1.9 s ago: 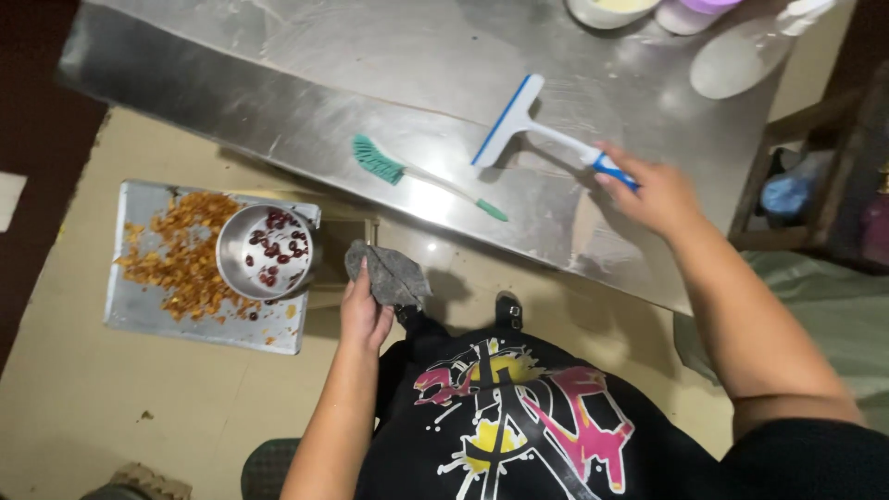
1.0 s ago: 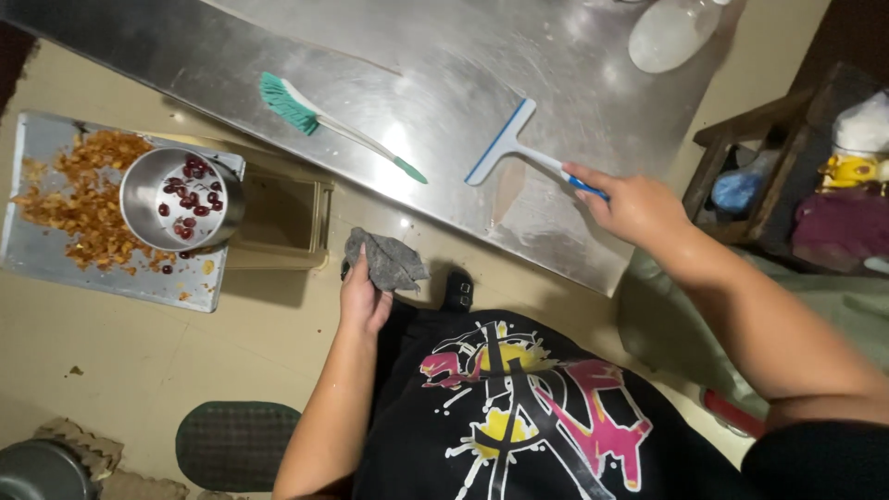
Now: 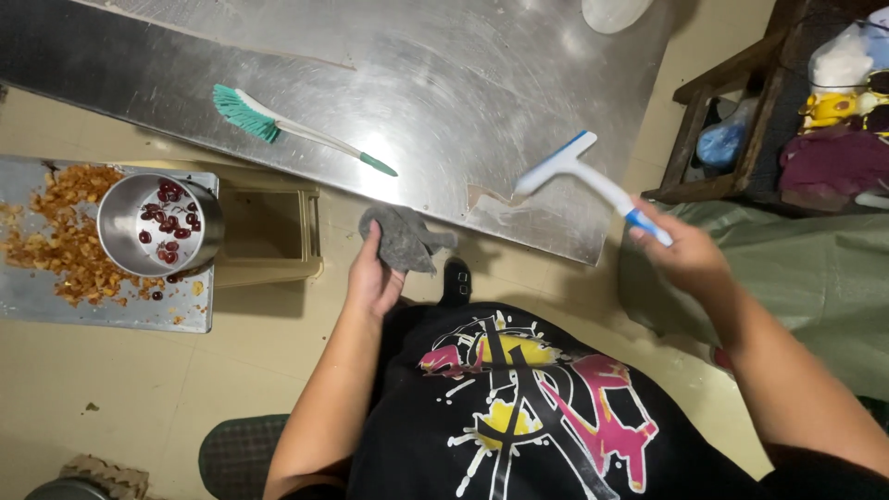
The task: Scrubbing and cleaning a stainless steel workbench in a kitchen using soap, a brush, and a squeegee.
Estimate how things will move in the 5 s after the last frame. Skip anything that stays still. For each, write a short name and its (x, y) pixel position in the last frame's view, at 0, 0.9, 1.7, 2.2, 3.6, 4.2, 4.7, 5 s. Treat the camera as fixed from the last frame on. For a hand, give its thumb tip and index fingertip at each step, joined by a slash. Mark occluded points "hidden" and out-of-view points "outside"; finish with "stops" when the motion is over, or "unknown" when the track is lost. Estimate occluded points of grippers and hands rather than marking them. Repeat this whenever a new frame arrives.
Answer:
white and blue squeegee: (581, 171) (524, 188) (553, 120) outside outside outside outside outside
gray cleaning cloth: (404, 237) (500, 98) (472, 114) (221, 262) (89, 344) (76, 341) (119, 344) (124, 338)
left hand: (374, 225)/(399, 218) (499, 120)/(487, 88) (472, 130)/(460, 110) (192, 266)/(210, 246) (55, 362)/(73, 339) (51, 353)/(71, 336) (87, 357)/(100, 339) (89, 352)/(103, 332)
right hand: (635, 237)/(631, 203) (581, 238)/(556, 211) (632, 198)/(597, 172) (302, 2)/outside outside outside outside outside

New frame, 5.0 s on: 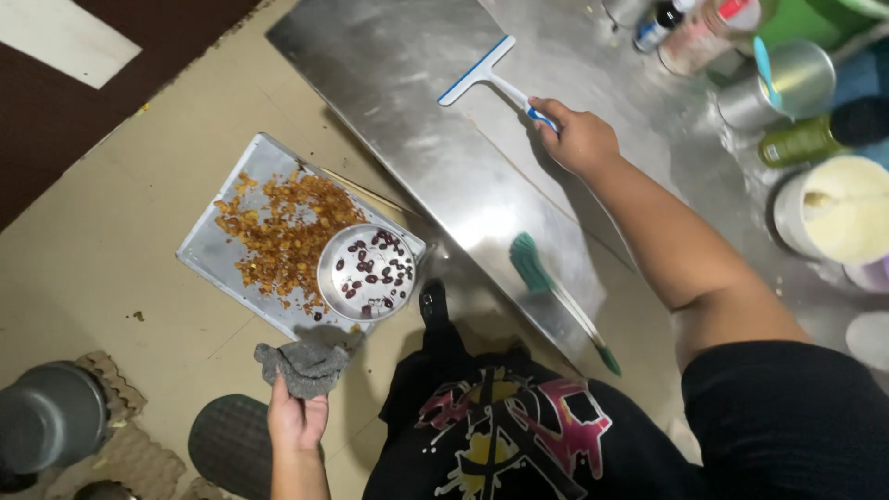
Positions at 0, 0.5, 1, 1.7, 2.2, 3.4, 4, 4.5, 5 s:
white and blue squeegee: (500, 83) (566, 164) (663, 263) (765, 415) (806, 441) (822, 453) (862, 415) (536, 140) (430, 76)
gray cleaning cloth: (306, 365) (326, 370) (356, 357) (411, 323) (415, 323) outside (793, 354) (398, 310) (309, 362)
left hand: (278, 367)/(291, 349) (302, 369)/(317, 349) (336, 352)/(350, 333) (396, 312)/(411, 303) (398, 313)/(414, 302) (880, 429)/(874, 405) (783, 361)/(786, 342) (380, 298)/(388, 278) (278, 362)/(289, 342)
right hand: (538, 126)/(535, 106) (605, 208)/(601, 184) (706, 321)/(702, 294) outside/(814, 467) outside outside outside (578, 192)/(584, 163) (466, 113)/(460, 89)

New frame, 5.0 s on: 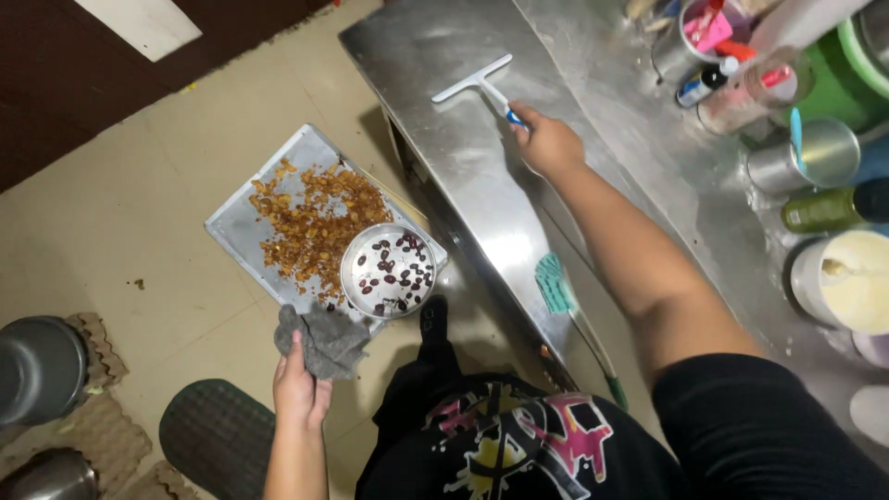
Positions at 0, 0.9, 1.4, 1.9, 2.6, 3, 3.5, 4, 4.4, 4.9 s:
white and blue squeegee: (489, 89) (622, 255) (666, 316) (705, 415) outside outside outside outside outside outside
gray cleaning cloth: (325, 340) (397, 350) (436, 346) (486, 353) (540, 388) (589, 399) (848, 487) outside outside (724, 422)
left hand: (297, 334)/(308, 318) (376, 338)/(385, 321) (417, 329)/(429, 318) (475, 334)/(485, 328) (532, 369)/(540, 363) (584, 378)/(591, 376) outside/(836, 469) outside outside/(807, 492) (713, 388)/(739, 400)
right hand: (516, 127)/(514, 105) (658, 312)/(655, 285) (704, 382)/(702, 353) outside/(745, 467) outside outside outside outside outside outside

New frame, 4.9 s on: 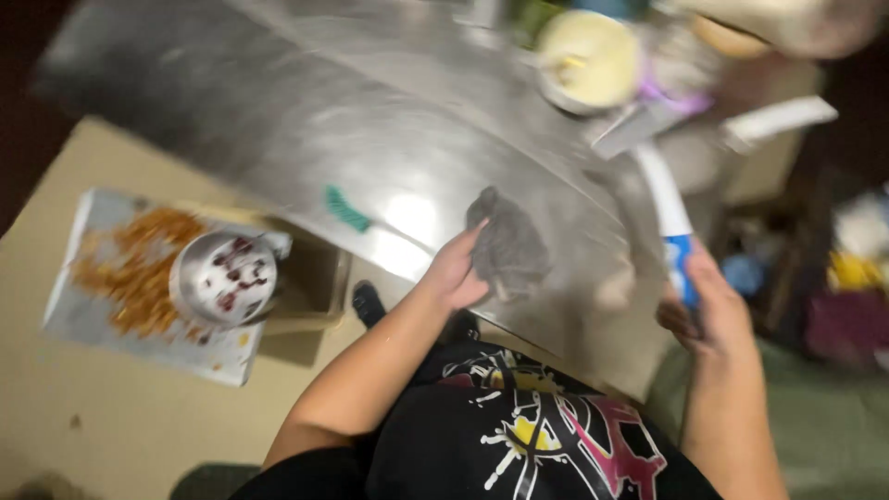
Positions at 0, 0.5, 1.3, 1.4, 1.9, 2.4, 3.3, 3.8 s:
white and blue squeegee: (661, 187) (228, 33) outside outside (343, 39) (482, 126) (683, 278) (697, 303)
gray cleaning cloth: (507, 244) (207, 324) (187, 358) (178, 350) (166, 312) (211, 296) (429, 282) (673, 238)
left hand: (481, 221)/(512, 220) (175, 329)/(195, 306) (158, 355)/(191, 339) (148, 349)/(183, 333) (132, 311)/(163, 292) (182, 290)/(207, 275) (406, 263)/(426, 252) (663, 247)/(667, 221)
right hand: (702, 256)/(675, 258) (282, 60)/(276, 30) outside outside (388, 71)/(386, 42) (526, 168)/(523, 139) (720, 352)/(721, 318) (755, 388)/(715, 355)

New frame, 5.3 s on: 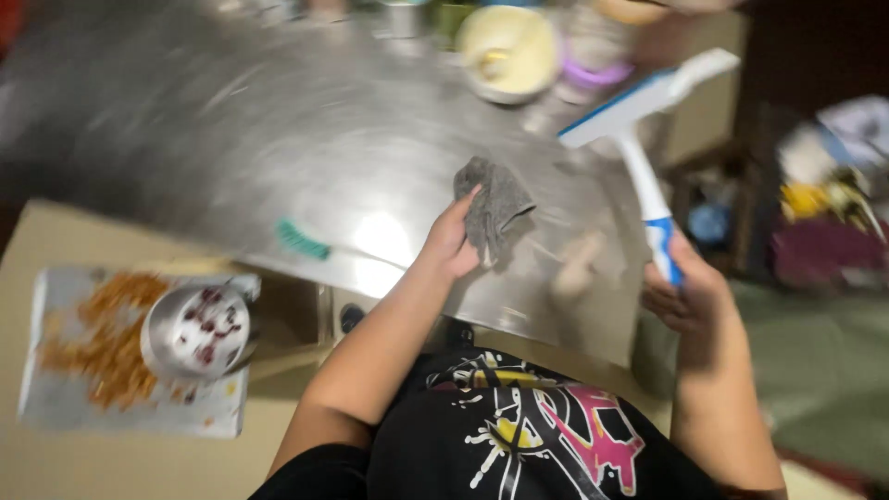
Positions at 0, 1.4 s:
white and blue squeegee: (638, 167) (131, 62)
gray cleaning cloth: (493, 206) (144, 434)
left hand: (475, 193)/(493, 185) (126, 446)/(134, 423)
right hand: (687, 238)/(671, 274) (181, 78)/(166, 54)

